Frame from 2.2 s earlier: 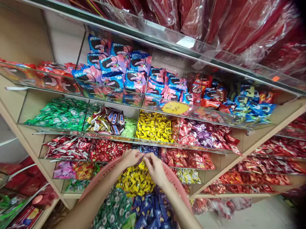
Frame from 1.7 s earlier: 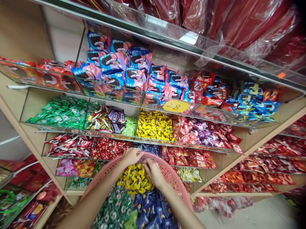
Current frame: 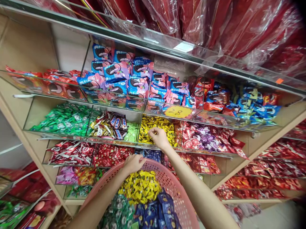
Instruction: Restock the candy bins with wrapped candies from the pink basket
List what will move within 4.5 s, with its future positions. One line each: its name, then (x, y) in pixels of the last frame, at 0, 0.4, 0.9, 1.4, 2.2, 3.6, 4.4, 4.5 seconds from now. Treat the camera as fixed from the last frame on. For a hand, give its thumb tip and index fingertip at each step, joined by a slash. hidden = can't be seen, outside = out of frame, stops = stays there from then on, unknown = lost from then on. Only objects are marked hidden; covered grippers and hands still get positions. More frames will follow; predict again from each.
yellow wrapped candy: (151, 133) (144, 166) (132, 177) hidden hidden hidden hidden hidden
yellow wrapped candy: hidden hidden hidden hidden hidden (159, 138) (140, 176) (137, 173)
right hand: (149, 132)/(149, 134) (145, 161)/(144, 164) (134, 181)/(132, 184) (142, 176)/(143, 177) (154, 140)/(154, 139) (158, 136)/(161, 138) (144, 176)/(140, 176) (142, 174)/(138, 174)

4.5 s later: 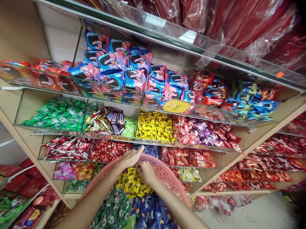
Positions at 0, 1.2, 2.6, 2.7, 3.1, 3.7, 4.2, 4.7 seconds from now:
pink plastic basket: (136, 198) (136, 193) (135, 197) (135, 197) (134, 195) (137, 194) (136, 192) (136, 196)
right hand: (139, 169)/(135, 168) (146, 128)/(145, 127) (138, 170)/(138, 174) (138, 168)/(137, 171) (139, 167)/(139, 165) (144, 130)/(144, 129) (144, 127)/(144, 128) (152, 137)/(151, 141)

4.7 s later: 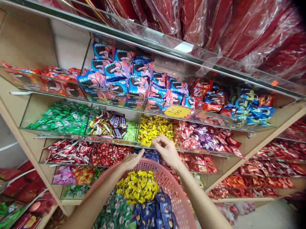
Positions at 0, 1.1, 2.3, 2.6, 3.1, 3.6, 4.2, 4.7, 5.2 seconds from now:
yellow wrapped candy: hidden hidden hidden hidden (156, 140) (141, 170) hidden hidden hidden
right hand: (155, 142)/(153, 145) (141, 166)/(140, 170) (151, 138)/(151, 138) (148, 140)/(149, 143) (158, 139)/(156, 142) (144, 168)/(144, 172) (145, 163)/(144, 169) (160, 138)/(160, 137) (157, 141)/(157, 139)

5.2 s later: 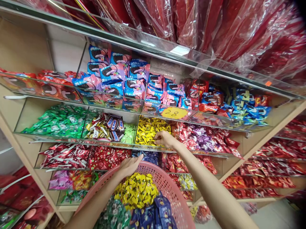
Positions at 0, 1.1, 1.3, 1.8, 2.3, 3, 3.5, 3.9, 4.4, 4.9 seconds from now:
pink plastic basket: (135, 204) (134, 209) (135, 208) (134, 208) (135, 208) (136, 207) (136, 210) (135, 212) (135, 212) (136, 208)
yellow wrapped candy: (154, 139) (144, 172) (145, 170) hidden hidden hidden hidden hidden hidden hidden
yellow wrapped candy: hidden hidden hidden hidden hidden (161, 136) (154, 163) (150, 178) hidden hidden
right hand: (155, 143)/(155, 141) (147, 171)/(148, 174) (149, 169)/(147, 171) (148, 166)/(145, 167) (159, 141)/(156, 139) (161, 134)/(159, 135) (156, 158)/(154, 157) (155, 177)/(151, 178) (159, 180)/(156, 181) (158, 168)/(154, 167)

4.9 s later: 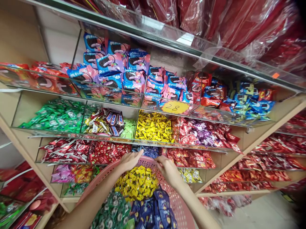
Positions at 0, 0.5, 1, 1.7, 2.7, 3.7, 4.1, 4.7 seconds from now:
yellow wrapped candy: hidden hidden (164, 139) (145, 166) (133, 171) hidden hidden hidden
right hand: (158, 162)/(154, 161) (166, 137)/(165, 138) (168, 139)/(166, 141) (149, 160)/(149, 163) (136, 172)/(135, 174) (149, 161)/(150, 157) (150, 164)/(151, 158) (155, 131)/(154, 129)

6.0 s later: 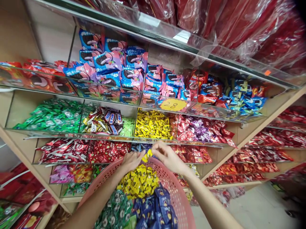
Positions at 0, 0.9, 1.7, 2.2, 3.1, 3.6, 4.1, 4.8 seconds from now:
pink plastic basket: (136, 201) (135, 201) (137, 197) (136, 195) (136, 196) (137, 198) stops
yellow wrapped candy: (147, 155) (142, 168) hidden hidden hidden hidden hidden hidden
yellow wrapped candy: hidden hidden hidden hidden hidden (157, 126) (135, 170) hidden
left hand: (145, 153)/(141, 159) (145, 152)/(141, 158) (145, 152)/(142, 158) (144, 152)/(141, 159) (144, 152)/(140, 160) (144, 152)/(140, 160) (141, 146)/(140, 155) (142, 148)/(140, 155)
right hand: (154, 150)/(153, 153) (146, 169)/(145, 171) (148, 151)/(148, 152) (148, 132)/(146, 131) (150, 130)/(150, 130) (157, 124)/(156, 126) (138, 168)/(137, 172) (128, 167)/(125, 164)

